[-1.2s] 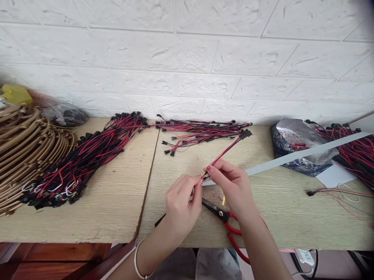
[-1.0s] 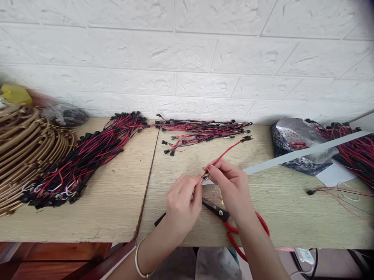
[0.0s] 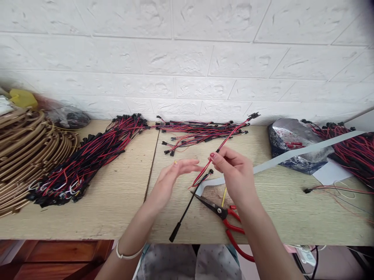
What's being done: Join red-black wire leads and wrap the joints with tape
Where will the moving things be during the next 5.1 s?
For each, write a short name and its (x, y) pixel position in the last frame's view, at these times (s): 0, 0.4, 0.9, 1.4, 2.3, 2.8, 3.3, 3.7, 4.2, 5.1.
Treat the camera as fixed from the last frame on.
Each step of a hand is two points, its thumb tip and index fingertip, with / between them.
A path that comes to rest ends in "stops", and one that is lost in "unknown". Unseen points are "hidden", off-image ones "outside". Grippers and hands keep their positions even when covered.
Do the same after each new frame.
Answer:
red-black wire harness with connectors: (206, 167) (191, 155) (159, 153) (155, 188) (170, 159) (167, 168) (167, 170) (171, 172) stops
left hand: (182, 162)/(200, 163) (197, 160)/(200, 167) (154, 138)/(169, 152) (145, 153)/(149, 156) (177, 156)/(173, 169) (170, 169)/(172, 180) (168, 175)/(166, 181) (169, 176)/(170, 181) (170, 171)/(170, 175) (170, 175)/(176, 183)
right hand: (210, 154)/(218, 167) (212, 157)/(206, 156) (194, 184)/(184, 170) (158, 191)/(160, 199) (175, 127)/(178, 144) (183, 117)/(184, 131) (179, 120)/(182, 133) (178, 124)/(177, 134) (191, 137)/(190, 138) (217, 209)/(216, 212)

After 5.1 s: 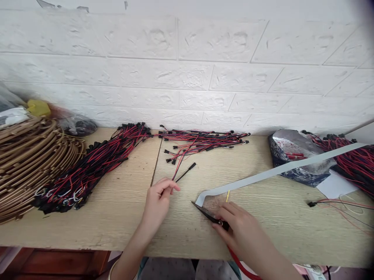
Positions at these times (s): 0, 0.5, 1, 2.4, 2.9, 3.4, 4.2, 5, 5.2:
red-black wire harness with connectors: (172, 180) (189, 188) (197, 189) (198, 196) (198, 195) (198, 195) (193, 194) (185, 180) (186, 181)
red-handled scissors: (229, 229) (230, 230) (232, 233) hidden (235, 250) (236, 249) (244, 243) (237, 234) (236, 233)
small grey tape piece: hidden hidden hidden hidden hidden hidden (195, 207) (189, 189) (194, 191)
left hand: (172, 184)/(178, 192) (190, 198)/(197, 198) (196, 200)/(199, 203) (200, 206)/(199, 210) (200, 206)/(199, 212) (202, 206)/(200, 212) (195, 203)/(192, 209) (188, 187)/(186, 191) (191, 189)/(188, 192)
right hand: (218, 221)/(218, 225) (252, 253)/(245, 236) (257, 258)/(243, 241) unknown

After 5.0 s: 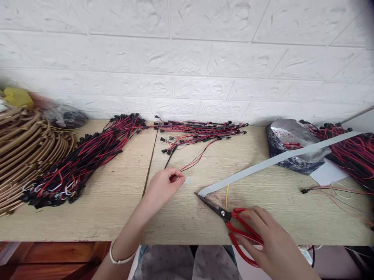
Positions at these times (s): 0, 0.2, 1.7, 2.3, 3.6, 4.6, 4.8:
red-black wire harness with connectors: (181, 171) (182, 172) (190, 163) (176, 175) stops
small grey tape piece: (185, 180) (189, 182) (213, 118) (203, 117) (182, 174) stops
left hand: (183, 178)/(182, 182) (187, 180)/(184, 183) (191, 166)/(195, 171) (174, 179)/(175, 180) stops
right hand: (240, 231)/(238, 222) (217, 199)/(215, 204) (218, 114)/(205, 135) (203, 108)/(197, 120) (184, 172)/(182, 180) (184, 176)/(182, 181) (187, 171)/(183, 174)

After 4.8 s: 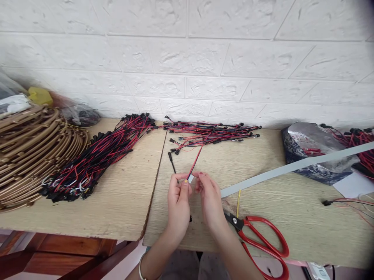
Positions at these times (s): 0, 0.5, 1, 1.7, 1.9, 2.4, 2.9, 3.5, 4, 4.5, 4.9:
red-black wire harness with connectors: (188, 178) (194, 179) (196, 180) (187, 179) (188, 179) (192, 176) (194, 174) (195, 175) (196, 173) (199, 175) (199, 176)
left hand: (187, 181)/(187, 180) (190, 184)/(198, 181) (186, 188)/(200, 186) (187, 180)/(190, 179) (190, 180)/(191, 176) (191, 180)/(189, 179) (191, 181)/(193, 184) (192, 181)/(195, 187) (193, 182)/(196, 187) (193, 179)/(196, 185) (197, 182)/(198, 192)
right hand: (199, 174)/(194, 177) (198, 168)/(200, 176) (198, 168)/(200, 177) (191, 181)/(190, 180) (191, 179)/(191, 179) (192, 176)/(192, 179) (194, 173)/(195, 178) (196, 174)/(195, 179) stops

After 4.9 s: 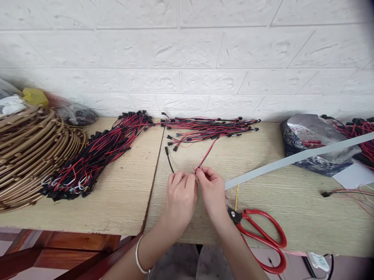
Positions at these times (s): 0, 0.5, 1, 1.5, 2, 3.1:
right hand: (195, 169)/(196, 175) (199, 170)/(200, 176) (199, 168)/(199, 177) (196, 170)/(198, 178) (197, 171)/(196, 183) (194, 167)/(192, 177)

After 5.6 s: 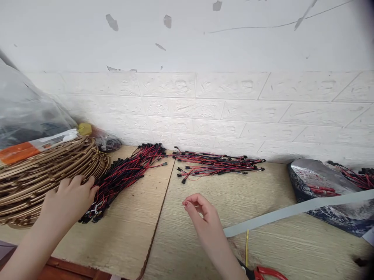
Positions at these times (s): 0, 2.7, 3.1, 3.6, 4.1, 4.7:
single red-black wire lead: hidden hidden hidden hidden (220, 169) (225, 128)
left hand: (99, 183)/(96, 184) (176, 149)/(181, 150) (195, 166)/(198, 156) (193, 169)/(191, 152) (186, 172)/(187, 159) (185, 170)/(185, 159)
right hand: (187, 201)/(184, 207) (245, 158)/(241, 155) (247, 153)/(239, 153) (250, 150)/(243, 149) (256, 168)/(252, 167) (269, 120)/(266, 117)

